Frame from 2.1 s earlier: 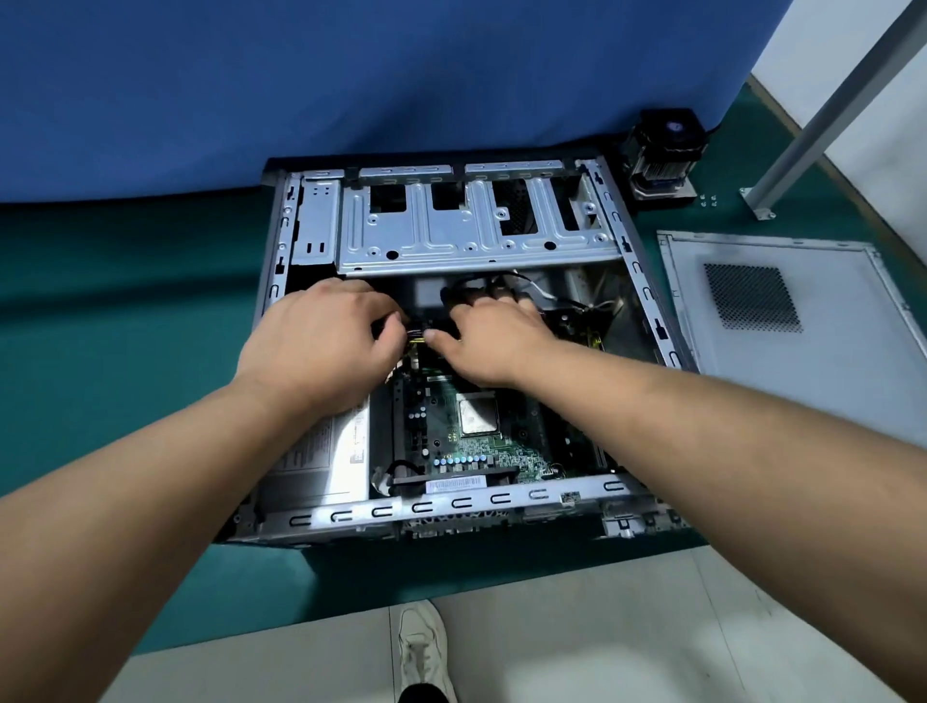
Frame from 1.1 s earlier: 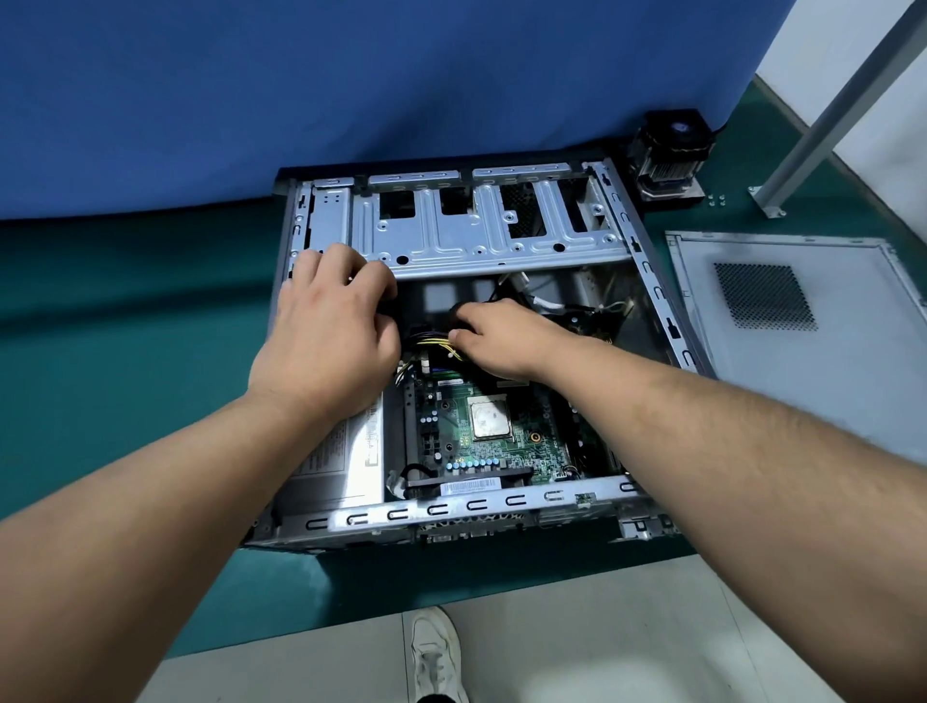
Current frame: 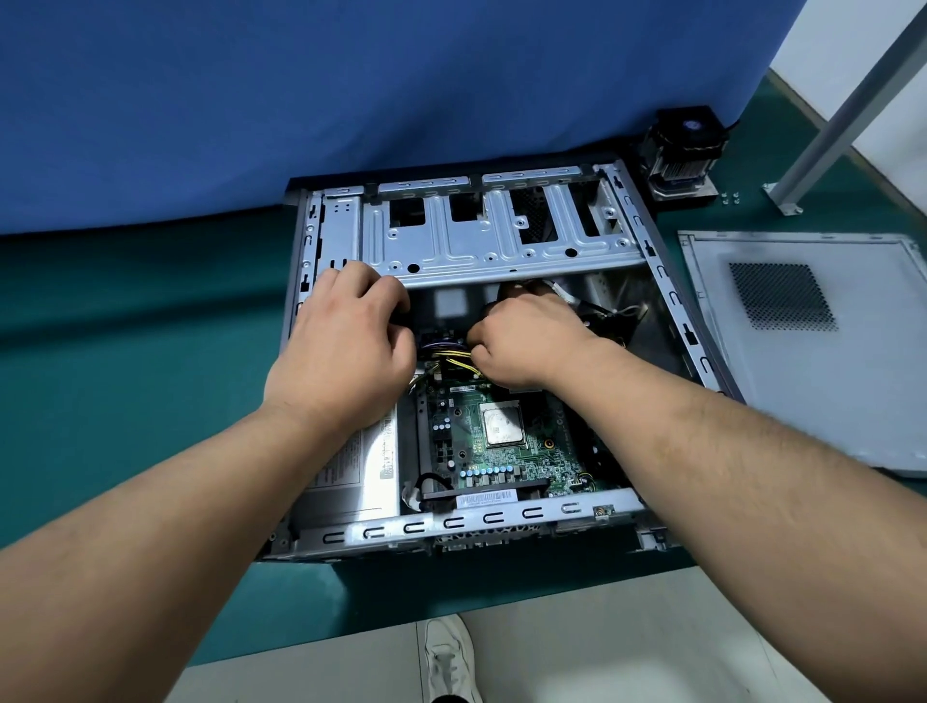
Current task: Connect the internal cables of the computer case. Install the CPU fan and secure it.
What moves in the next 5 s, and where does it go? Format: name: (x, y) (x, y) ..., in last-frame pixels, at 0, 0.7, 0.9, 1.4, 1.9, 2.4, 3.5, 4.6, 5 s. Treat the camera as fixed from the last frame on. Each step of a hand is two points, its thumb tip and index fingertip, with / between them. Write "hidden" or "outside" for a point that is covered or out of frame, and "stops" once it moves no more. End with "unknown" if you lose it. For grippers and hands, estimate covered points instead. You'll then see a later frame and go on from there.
black CPU cooler fan: (685, 142) (685, 142) (685, 142) (685, 142) (685, 142) (685, 142) (685, 142) (704, 113) (703, 81)
yellow and black power cable bundle: (455, 357) (442, 353) (447, 353) (481, 352) stops
left hand: (390, 324)/(396, 311) (390, 325)/(397, 311) (389, 326)/(396, 312) (398, 328)/(409, 282) (408, 331)/(418, 267) (397, 286)/(462, 230) (525, 166)/(516, 156) (531, 166)/(511, 189) (592, 91)/(563, 131)
right hand: (480, 342)/(482, 350) (452, 338)/(473, 348) (462, 338)/(481, 354) (573, 321)/(573, 315) (636, 297)/(646, 212) (663, 326)/(665, 194) (687, 197)/(676, 189) (678, 119)/(712, 113) (689, 116)/(735, 71)

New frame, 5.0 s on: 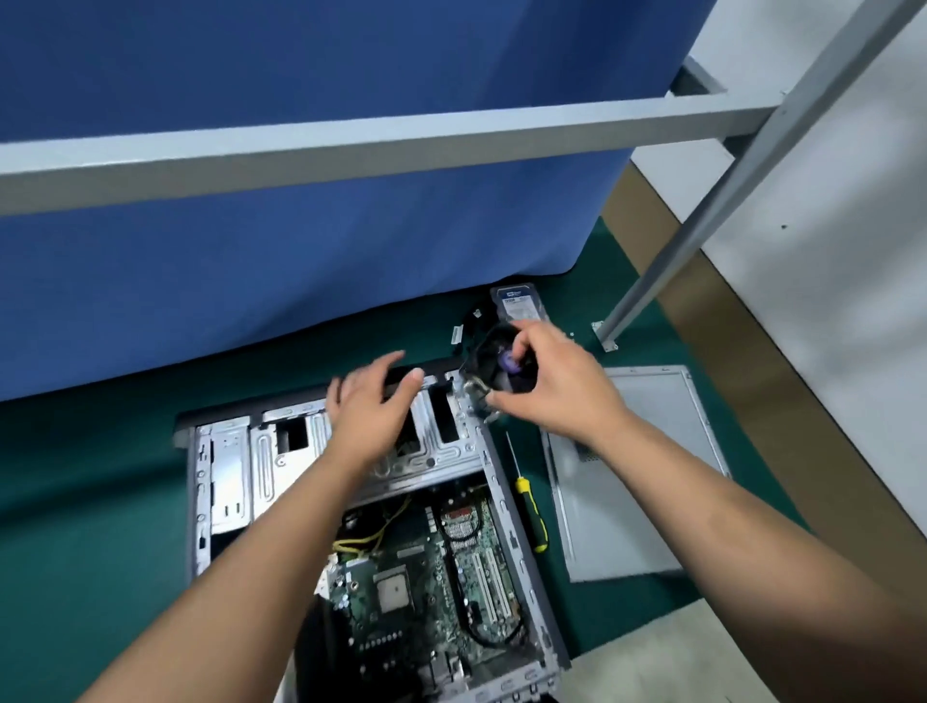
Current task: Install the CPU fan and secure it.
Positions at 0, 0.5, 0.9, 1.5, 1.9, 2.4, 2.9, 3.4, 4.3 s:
black CPU cooler fan: (500, 364) (417, 521) (409, 548) (395, 536) (385, 527) (345, 437) (353, 433) (398, 499) (397, 603)
left hand: (422, 375)/(413, 366) (428, 548)/(407, 513) (412, 582)/(388, 517) (401, 558)/(375, 496) (386, 547)/(364, 491) (353, 445)/(322, 438) (361, 442)/(332, 438) (397, 496)/(389, 480) (381, 577)/(371, 569)
right hand: (484, 410)/(514, 373) (421, 583)/(428, 525) (446, 498)/(439, 485) (436, 480)/(438, 485) (441, 486)/(443, 490) (393, 641)/(399, 631) (351, 648)/(358, 645) (452, 516)/(383, 433) (408, 651)/(375, 536)

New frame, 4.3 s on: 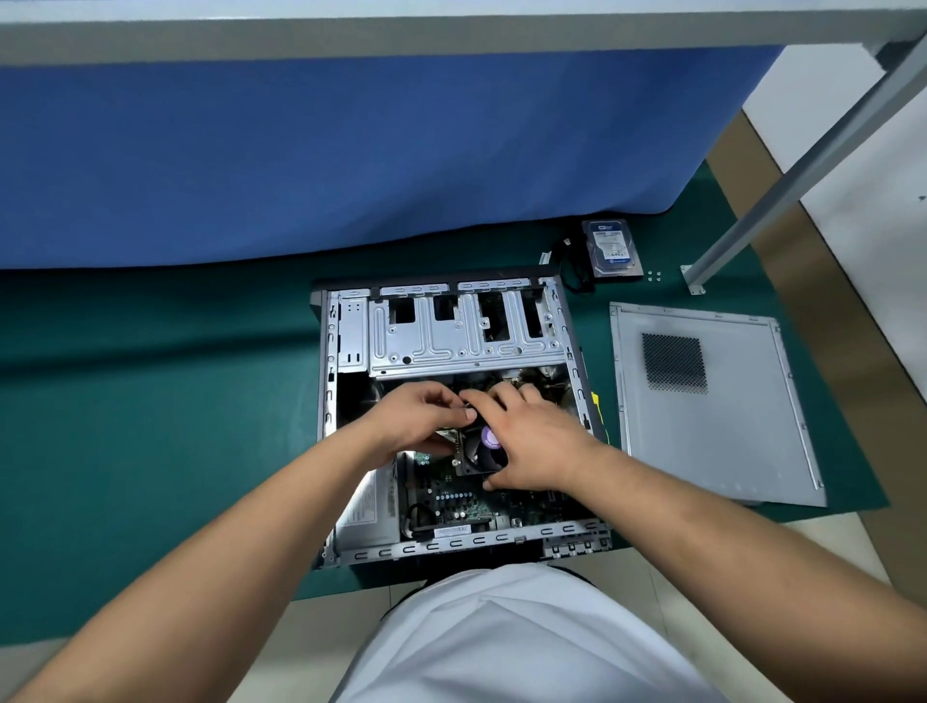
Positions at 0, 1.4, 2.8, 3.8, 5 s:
black CPU cooler fan: (485, 442) (457, 463) (468, 459) (486, 466) (480, 462)
green and yellow screwdriver: (595, 401) hidden hidden (608, 354) (547, 408)
left hand: (474, 419)/(464, 416) (397, 398)/(393, 403) (424, 426)/(446, 405) (487, 490)/(491, 413) (453, 469)/(490, 443)
right hand: (488, 485)/(469, 392) (460, 502)/(458, 429) (564, 371)/(565, 374) (609, 387)/(613, 375) (560, 390)/(580, 374)

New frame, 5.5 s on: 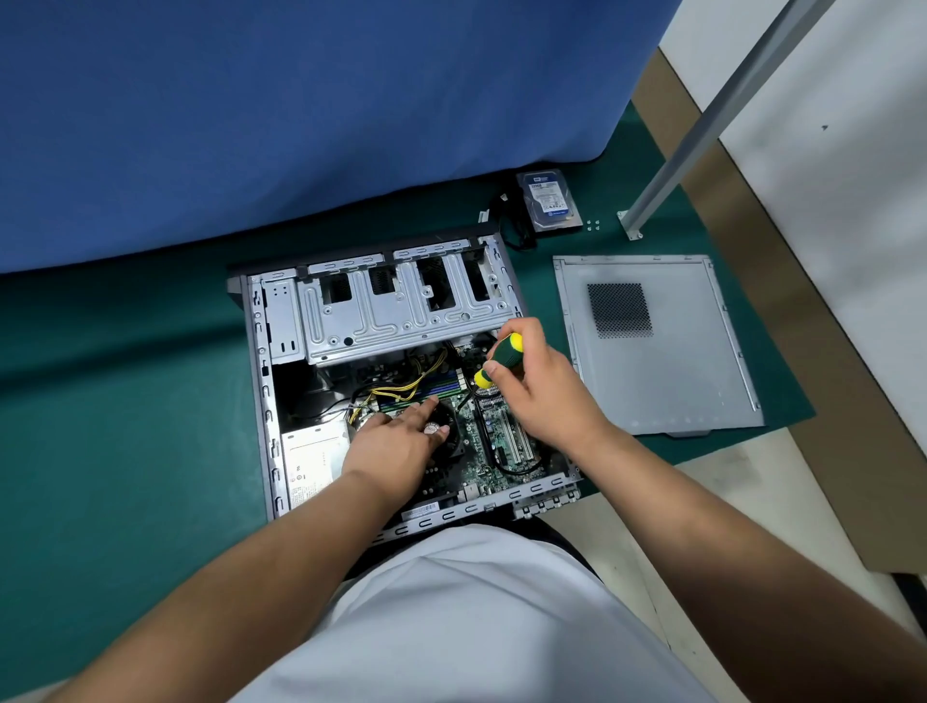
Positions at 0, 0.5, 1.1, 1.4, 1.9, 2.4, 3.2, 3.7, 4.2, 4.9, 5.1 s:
green and yellow screwdriver: (487, 377) (478, 381) (472, 373) (474, 373) (467, 381) (474, 382) (475, 383) (476, 388) (464, 384) (498, 400) (497, 407)
right hand: (489, 366)/(498, 341) (498, 376)/(458, 363) (448, 357)/(471, 338) (477, 353)/(483, 353) (466, 365)/(476, 360) (482, 370)/(463, 363) (461, 369)/(475, 352) (457, 367)/(469, 351) (449, 354)/(484, 343) (508, 382)/(510, 348) (508, 388)/(511, 354)

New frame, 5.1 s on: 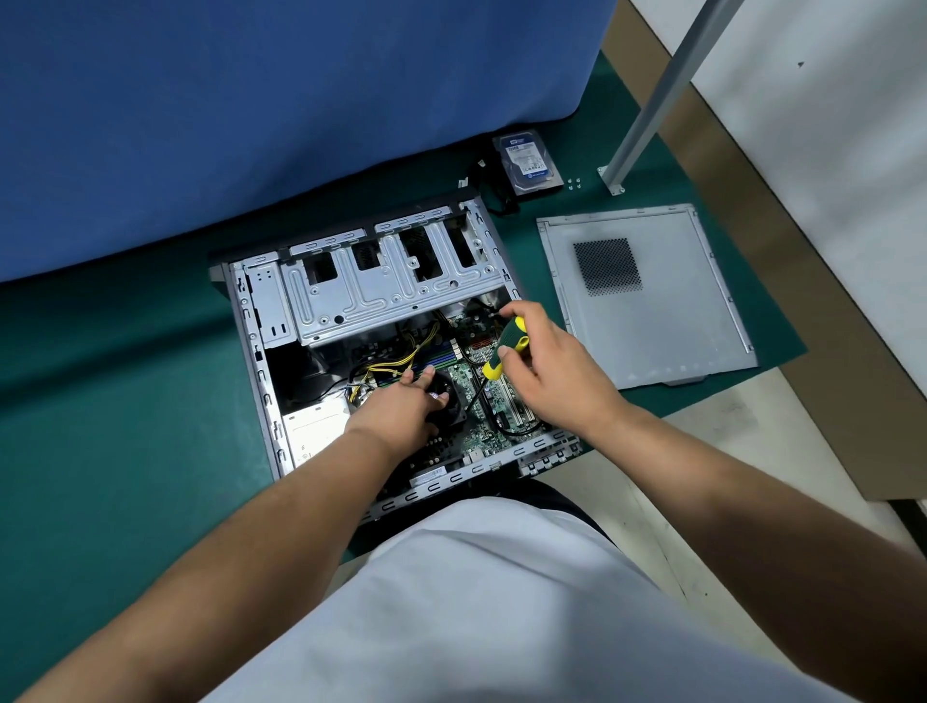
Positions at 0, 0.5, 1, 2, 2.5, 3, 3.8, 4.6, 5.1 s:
green and yellow screwdriver: (494, 367) (492, 365) (483, 384) (487, 382) (477, 395) (487, 391) (478, 384) (479, 374) (477, 385)
left hand: (427, 421)/(448, 389) (427, 421)/(448, 389) (427, 422)/(448, 390) (411, 426)/(443, 398) (435, 426)/(440, 409) (440, 424)/(439, 410) (438, 423)/(441, 407) stops
right hand: (503, 347)/(503, 313) (502, 349)/(497, 314) (493, 382)/(477, 356) (517, 357)/(454, 350) (457, 381)/(468, 355) (470, 367)/(501, 365) (483, 377)/(476, 359) (450, 382)/(484, 361) (452, 368)/(484, 346)

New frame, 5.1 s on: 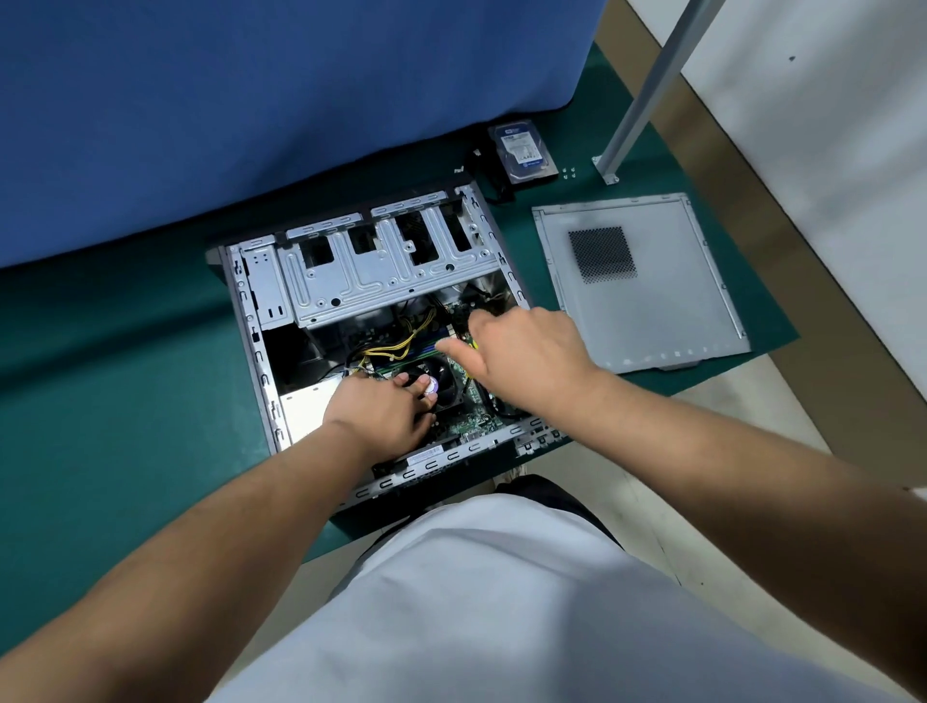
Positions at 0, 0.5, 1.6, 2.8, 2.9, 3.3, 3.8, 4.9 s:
green and yellow screwdriver: (474, 362) (487, 366) (482, 362) (438, 319) (417, 331) (394, 342) (386, 353) (370, 351)
left hand: (436, 407)/(441, 388) (436, 405)/(441, 386) (435, 406)/(441, 388) (506, 415)/(464, 380) (505, 417)/(461, 379) (508, 420)/(465, 383) (506, 421)/(466, 383) (496, 425)/(464, 383)
right hand: (448, 345)/(480, 325) (472, 332)/(501, 324) (477, 353)/(464, 321) (440, 301)/(446, 276) (417, 313)/(420, 286) (391, 327)/(390, 301) (386, 347)/(373, 320) (376, 352)/(344, 346)

